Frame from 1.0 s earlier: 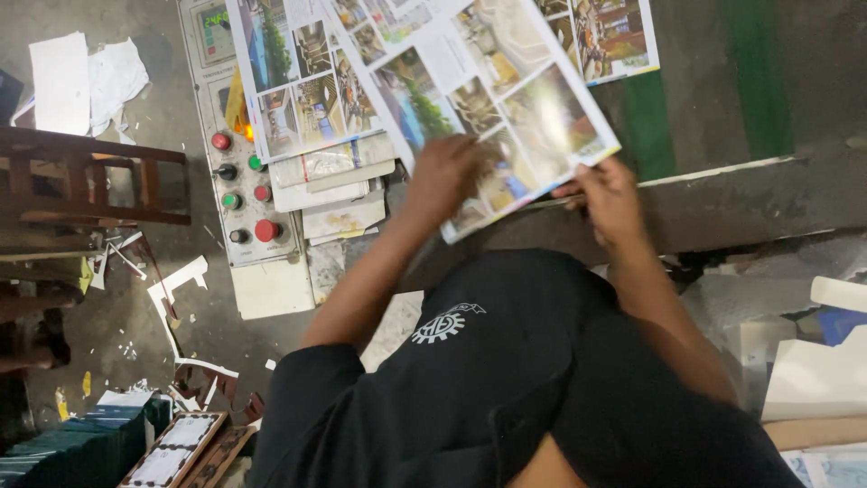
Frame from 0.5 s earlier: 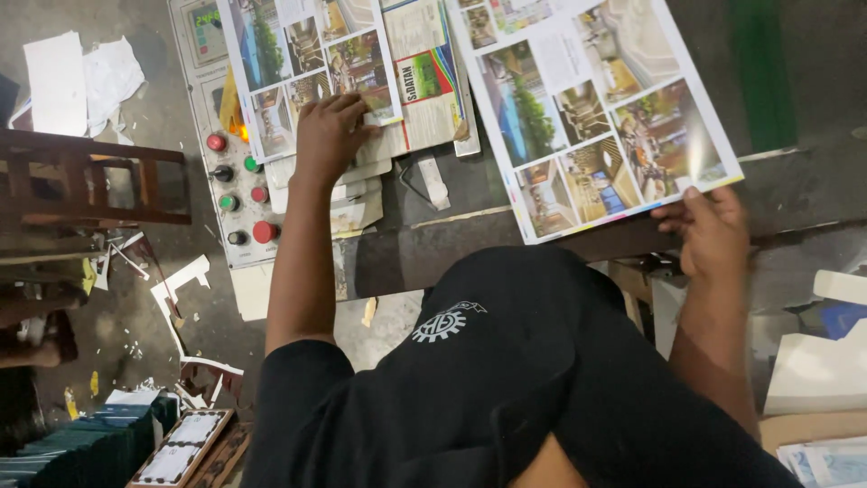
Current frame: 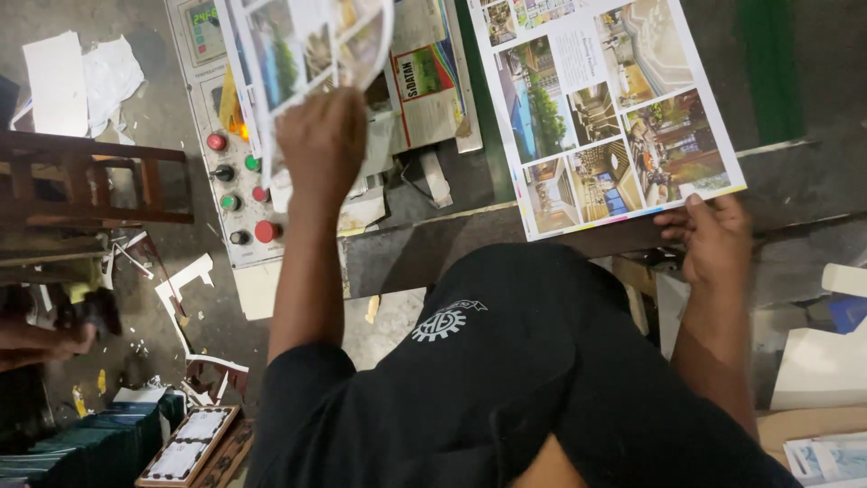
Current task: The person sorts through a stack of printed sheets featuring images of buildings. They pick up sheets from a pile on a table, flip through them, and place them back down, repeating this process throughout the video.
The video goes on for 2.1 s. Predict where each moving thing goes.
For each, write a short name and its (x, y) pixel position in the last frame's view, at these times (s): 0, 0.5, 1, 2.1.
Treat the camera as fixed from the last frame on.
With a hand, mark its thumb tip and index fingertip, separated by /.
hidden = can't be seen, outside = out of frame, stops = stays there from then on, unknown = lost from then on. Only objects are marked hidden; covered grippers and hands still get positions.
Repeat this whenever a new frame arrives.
printed sheet with building photos: (585, 70) (565, 61) (552, 22) hidden
printed sheet with building photos: (317, 33) (337, 50) (353, 56) (569, 67)
left hand: (357, 97)/(352, 108) (397, 125)/(393, 125) (435, 146)/(430, 136) (372, 121)/(369, 101)
right hand: (693, 196)/(689, 187) (653, 182)/(650, 176) (617, 165)/(617, 147) (701, 181)/(695, 175)

